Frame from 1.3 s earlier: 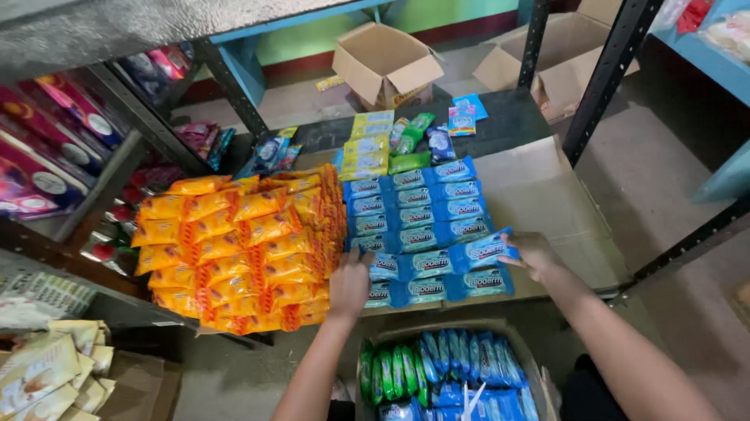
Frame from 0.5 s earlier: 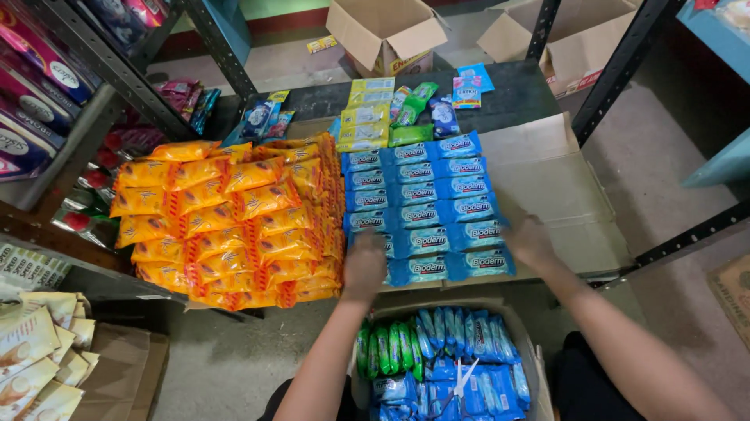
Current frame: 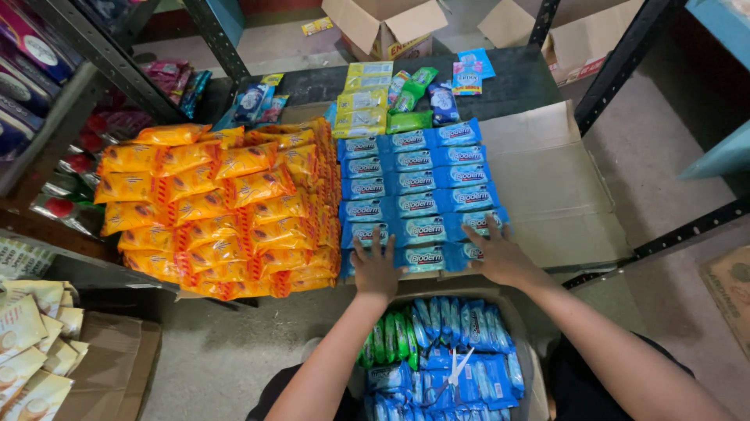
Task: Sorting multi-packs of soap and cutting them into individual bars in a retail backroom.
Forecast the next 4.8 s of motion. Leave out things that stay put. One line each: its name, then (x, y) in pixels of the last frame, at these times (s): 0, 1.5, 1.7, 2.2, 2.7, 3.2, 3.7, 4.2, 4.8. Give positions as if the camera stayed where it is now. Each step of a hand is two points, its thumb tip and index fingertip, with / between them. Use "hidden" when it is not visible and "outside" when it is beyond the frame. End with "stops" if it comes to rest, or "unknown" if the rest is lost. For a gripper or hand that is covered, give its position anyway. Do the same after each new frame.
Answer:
short folded blue soap strip: hidden hidden hidden hidden (432, 386) (467, 331) (463, 386) outside outside
blue Bioderm three-bar soap strip: hidden hidden hidden hidden hidden hidden hidden (408, 386) (382, 390)
blue-handled scissors: (454, 379) (454, 379) (452, 375) (456, 387) (461, 403) outside stops
left hand: (406, 268)/(392, 234) (399, 407)/(397, 401) (401, 392)/(391, 383) (417, 371)/(409, 354) (420, 363)/(406, 349) (464, 376)/(455, 309) (442, 395)/(451, 356) (396, 357)/(384, 336) (384, 352)/(374, 336)
right hand: (470, 265)/(464, 224) (460, 397)/(452, 373) (465, 398)/(450, 389) (446, 384)/(426, 373) (426, 375)/(422, 368) (471, 298)/(459, 307) (451, 360)/(443, 364) (450, 403)/(451, 401) (402, 385)/(401, 382)

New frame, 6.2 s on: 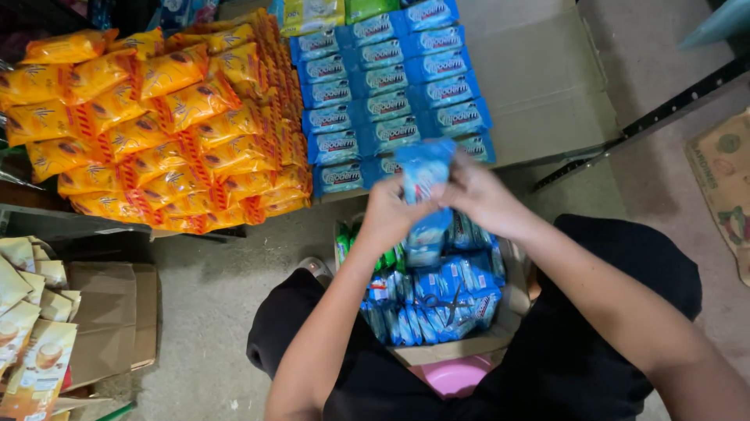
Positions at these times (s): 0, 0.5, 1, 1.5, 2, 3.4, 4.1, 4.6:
blue Bioderm three-bar soap strip: (424, 199) (388, 199) (389, 165) (409, 155) (404, 161) (402, 155) stops
left hand: (439, 199)/(434, 184) (296, 146)/(304, 140) (284, 161)/(290, 154) (311, 167)/(305, 164) (320, 182)/(321, 174) (379, 192)/(359, 154) (404, 254)/(405, 247) (396, 239)/(387, 229)
right hand: (434, 185)/(428, 162) (447, 227)/(431, 221) (480, 171)/(479, 162) (498, 135)/(494, 134) (482, 138)/(478, 139) (443, 192)/(436, 151) (427, 267)/(425, 255) (422, 309)/(408, 294)

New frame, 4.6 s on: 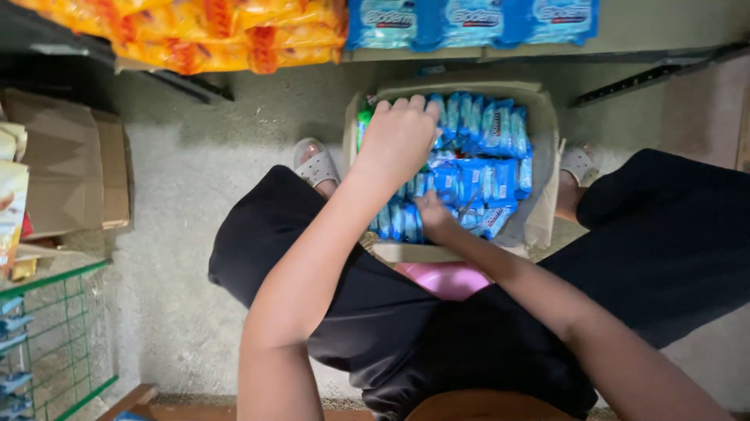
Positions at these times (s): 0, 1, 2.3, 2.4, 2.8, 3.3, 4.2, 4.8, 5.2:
blue Bioderm three-bar soap strip: (463, 181) (457, 131) (381, 102) (386, 101) (470, 113) (536, 140) (515, 115) (522, 114) (515, 119)
blue-handled scissors: hidden hidden (508, 151) (513, 147) (597, 100) (568, 140) (610, 84) (590, 90) (583, 79)
left hand: (436, 135)/(428, 119) (463, 144)/(445, 111) (344, 76)/(413, 54) (355, 74)/(449, 43) (441, 63)/(512, 76) (556, 158)/(571, 61) (528, 72)/(542, 56) (571, 118)/(563, 51) (565, 114)/(549, 57)
right hand: (425, 216)/(414, 199) (477, 129)/(477, 112) (575, 134)/(554, 146) (580, 135)/(558, 146) (735, 52)/(694, 68) (644, 96)/(633, 96) (603, 102)/(608, 95) (582, 118)/(597, 91) (556, 134)/(587, 64)

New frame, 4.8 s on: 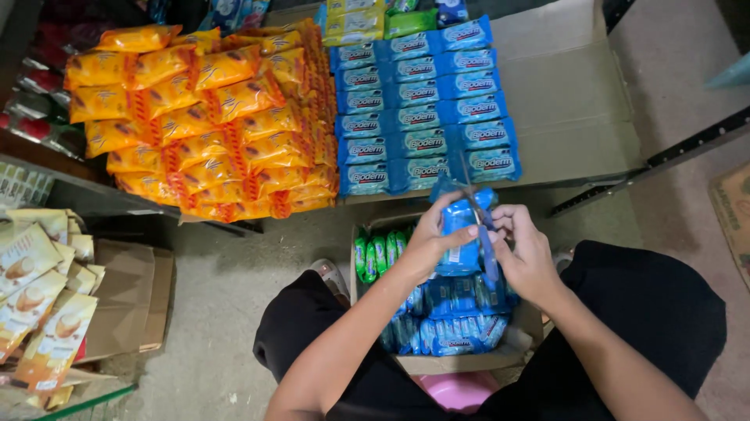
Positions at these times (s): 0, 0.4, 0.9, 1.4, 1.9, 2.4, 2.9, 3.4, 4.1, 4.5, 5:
blue Bioderm three-bar soap strip: (457, 232) (453, 235) (436, 225) (503, 250) (450, 229) (400, 216) (435, 234) stops
blue-handled scissors: (478, 216) (468, 211) (514, 199) (574, 198) (531, 205) (474, 271) (469, 274) (472, 272) (470, 275) (465, 277) (471, 274)
left hand: (480, 233)/(472, 192) (476, 231)/(465, 195) (412, 195)/(437, 175) (469, 262)/(503, 247) (464, 231)/(463, 225) (409, 226)/(406, 191) (441, 263)/(443, 223) stops
right hand: (491, 232)/(497, 215) (473, 244)/(481, 200) (484, 230)/(487, 212) (537, 203)/(543, 202) (484, 233)/(495, 211) (478, 317)/(461, 289) (469, 323)/(450, 287) (481, 320)/(447, 281) (475, 320)/(447, 286) (459, 322)/(452, 299) (461, 323)/(448, 286)

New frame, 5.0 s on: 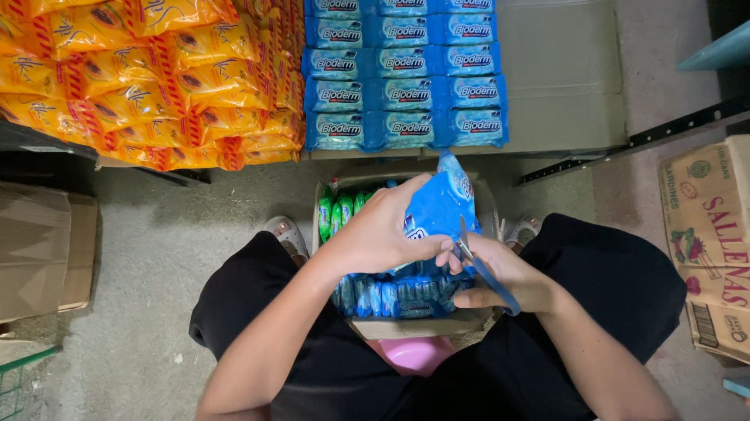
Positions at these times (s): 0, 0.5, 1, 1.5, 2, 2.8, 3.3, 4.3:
left hand: (446, 247)/(451, 198) (441, 248)/(450, 198) (441, 246)/(449, 192) (439, 245)/(449, 192) (439, 249)/(447, 190) (441, 249)/(453, 190) (439, 248)/(438, 177) (440, 250)/(447, 186)
right hand: (453, 307)/(440, 264) (443, 296)/(438, 273) (453, 313)/(436, 268) (448, 300)/(452, 283) (450, 313)/(454, 284) (452, 321)/(435, 275) (443, 303)/(452, 285) (446, 304)/(449, 284)

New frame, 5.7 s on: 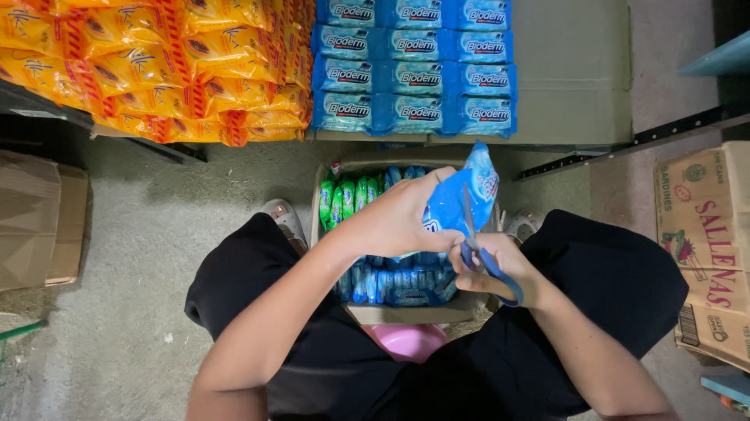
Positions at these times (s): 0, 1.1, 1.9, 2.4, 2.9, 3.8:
blue Bioderm three-bar soap strip: (459, 201) (461, 218) (465, 225) (466, 229) (467, 234) (462, 239)
blue-handled scissors: (473, 242) (474, 253) (474, 255) (473, 258) (471, 257) (467, 256)
left hand: (459, 245)/(469, 187) (461, 263)/(471, 222) (459, 271)/(469, 218) (457, 276)/(472, 220) (454, 286)/(468, 220) (445, 292)/(462, 216)
right hand: (456, 284)/(465, 274) (455, 299)/(445, 256) (459, 302)/(451, 268) (464, 307)/(450, 270) (460, 309)/(453, 270) (451, 302)/(448, 269)

